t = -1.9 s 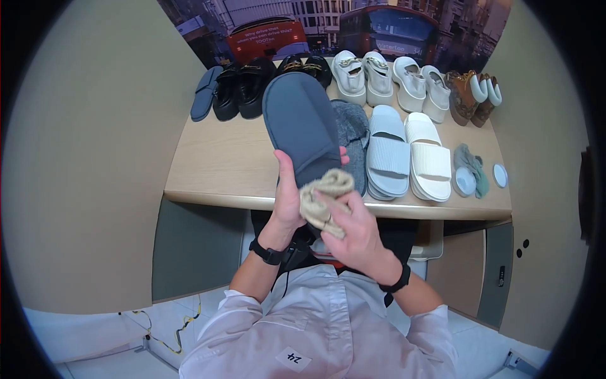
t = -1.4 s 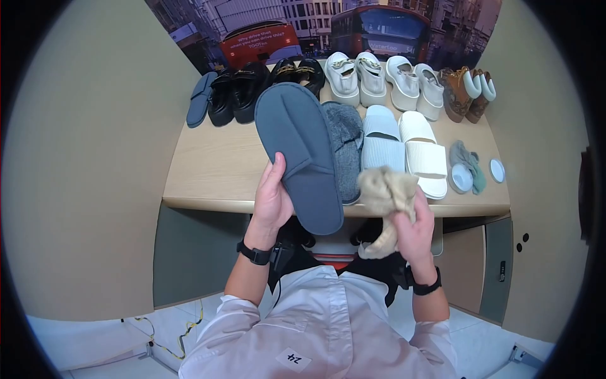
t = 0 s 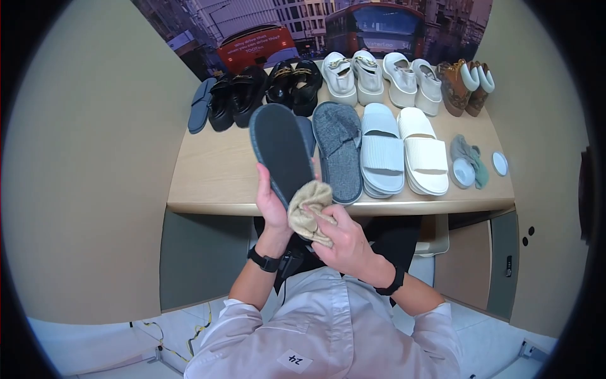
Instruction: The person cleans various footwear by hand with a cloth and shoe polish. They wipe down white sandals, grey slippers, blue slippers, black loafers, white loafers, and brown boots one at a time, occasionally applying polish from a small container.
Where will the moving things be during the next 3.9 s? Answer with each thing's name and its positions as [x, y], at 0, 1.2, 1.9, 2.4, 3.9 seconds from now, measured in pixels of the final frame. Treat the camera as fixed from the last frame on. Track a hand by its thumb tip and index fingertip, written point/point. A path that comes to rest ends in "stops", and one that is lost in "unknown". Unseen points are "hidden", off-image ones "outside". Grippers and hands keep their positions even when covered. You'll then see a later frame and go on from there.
beige cloth: [310, 210] [357, 220] [356, 219] [347, 213] [328, 172]
blue-grey fabric slipper: [200, 104] [200, 104] [200, 104] [200, 104] [290, 136]
left hand: [252, 164]/[295, 148] [295, 160]/[266, 148] [240, 118]/[227, 121] [190, 112]/[181, 115] [286, 182]/[295, 157]
right hand: [317, 242]/[305, 211] [369, 235]/[365, 213] [369, 234]/[362, 213] [363, 228]/[351, 208] [333, 188]/[331, 168]

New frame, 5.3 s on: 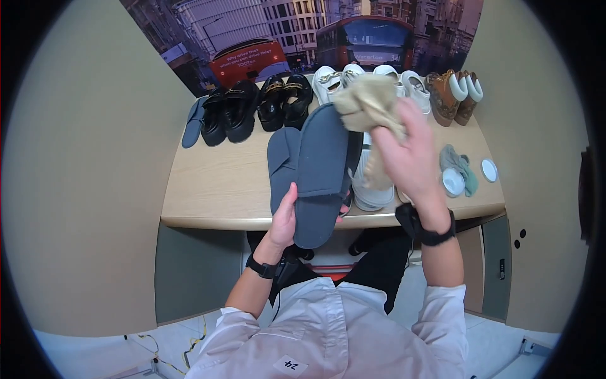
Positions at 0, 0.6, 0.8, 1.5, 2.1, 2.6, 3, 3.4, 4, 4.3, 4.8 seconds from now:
beige cloth: [369, 107] [346, 193] [380, 108] [348, 124] [365, 159] [307, 220] [385, 188] [322, 208] [330, 208] [333, 120] [306, 234]
blue-grey fabric slipper: [321, 175] [314, 171] [321, 176] [315, 175] [304, 165] [286, 156] [285, 160] [297, 173] [305, 180] [322, 194] [293, 172]
left hand: [289, 178]/[335, 179] [279, 180]/[318, 178] [288, 179]/[332, 182] [281, 176]/[330, 178] [271, 170]/[321, 168] [259, 169]/[309, 163] [271, 171]/[290, 158] [290, 186]/[307, 159] [288, 188]/[321, 174] [281, 196]/[337, 191] [254, 182]/[311, 171]
right hand: [379, 133]/[376, 107] [367, 209]/[356, 193] [389, 134]/[385, 118] [359, 154]/[358, 135] [371, 186]/[364, 164] [315, 244]/[302, 224] [396, 209]/[390, 189] [334, 233]/[330, 211] [349, 225]/[340, 199] [349, 148]/[345, 127] [318, 256]/[302, 236]

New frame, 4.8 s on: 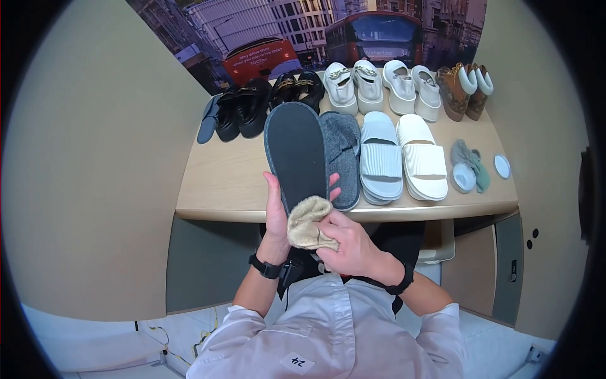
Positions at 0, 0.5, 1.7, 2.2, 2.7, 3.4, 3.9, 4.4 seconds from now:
beige cloth: [310, 224] [329, 148] [374, 225] [364, 225] [362, 222] [358, 220] [356, 206] [349, 209]
blue-grey fabric slipper: [297, 163] [307, 176] [298, 164] [296, 164] [262, 162] [257, 174] stops
left hand: [261, 172]/[316, 162] [265, 174]/[321, 166] [313, 157]/[278, 132] [302, 164]/[276, 148] [259, 155]/[252, 146] [210, 131]/[204, 127] [209, 121]/[199, 126] [199, 119]/[195, 122]
right hand: [321, 247]/[306, 226] [341, 179]/[333, 152] [387, 237]/[384, 221] [379, 236]/[375, 220] [377, 234]/[368, 216] [375, 231]/[362, 213] [370, 217]/[360, 202] [365, 222]/[354, 205]

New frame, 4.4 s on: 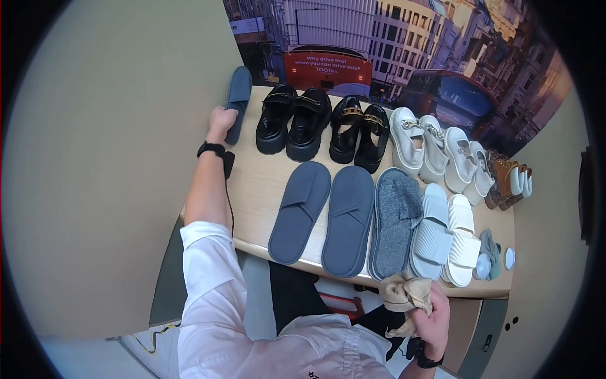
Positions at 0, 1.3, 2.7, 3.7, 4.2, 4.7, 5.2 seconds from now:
beige cloth: [405, 294] [449, 239] [426, 303] [441, 280] [378, 318] [414, 294] [437, 300]
blue-grey fabric slipper: [238, 102] [405, 274] [397, 266] [405, 265] [390, 250] [396, 257] [395, 267]
left hand: [234, 111]/[228, 111] [385, 267]/[416, 264] [357, 258]/[397, 259] [369, 259]/[415, 256] [357, 252]/[398, 242] [385, 260]/[400, 242] [387, 273]/[388, 236]
right hand: [416, 310]/[411, 292] [437, 274]/[450, 249] [433, 320]/[434, 310] [438, 306]/[442, 291] [381, 334]/[378, 317] [414, 317]/[419, 301] [436, 317]/[439, 301]

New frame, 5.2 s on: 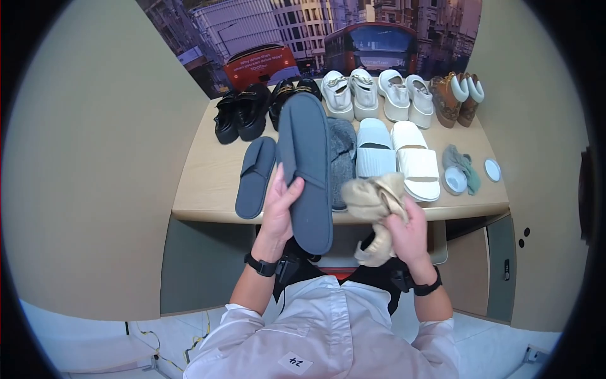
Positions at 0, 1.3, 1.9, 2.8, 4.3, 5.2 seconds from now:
beige cloth: [375, 200] [317, 215] [353, 230] [355, 230] [473, 119] [470, 140]
blue-grey fabric slipper: [307, 172] [314, 174] [216, 161] [256, 174] stops
left hand: [297, 176]/[298, 153] [278, 173]/[331, 171] [192, 159]/[214, 142] [258, 171]/[246, 153] [251, 170]/[240, 158] [257, 174]/[240, 177]
right hand: [383, 219]/[377, 200] [324, 238]/[312, 214] [372, 245]/[364, 225] [371, 242]/[364, 223] [482, 133]/[483, 111] [480, 137]/[480, 120]

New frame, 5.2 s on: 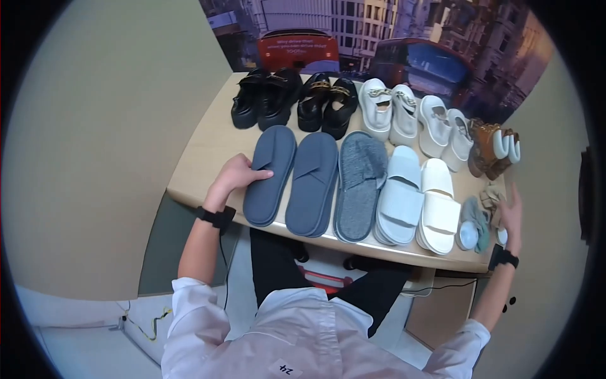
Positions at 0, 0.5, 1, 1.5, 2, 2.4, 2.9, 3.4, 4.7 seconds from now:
blue-grey fabric slipper: [312, 184] [312, 184] [311, 177] [287, 142] [262, 157] [194, 120] [220, 93] [222, 93] [211, 98]
blue-grey fabric slipper: [270, 174] [271, 177] [266, 179] [256, 178] [257, 224] [203, 135] [225, 103] hidden [217, 111]
stacked fuzzy grey slippers: [360, 186] [360, 186] [360, 186] [360, 186] [360, 186] [360, 186] [360, 186] [360, 186] [344, 168]
left hand: [269, 175]/[249, 173] [267, 168]/[255, 167] [265, 175]/[257, 166] [256, 171]/[254, 160] [252, 171]/[259, 161] [185, 128]/[190, 123] [213, 98]/[203, 97] [224, 113]/[209, 97] [319, 196]/[316, 193]
right hand: [503, 199]/[508, 182] [328, 212]/[332, 195] [308, 193]/[342, 166] [289, 165]/[312, 132] [262, 188]/[286, 161] [276, 208]/[286, 176] [320, 252]/[316, 224] [331, 248]/[325, 222] [341, 260]/[356, 233]

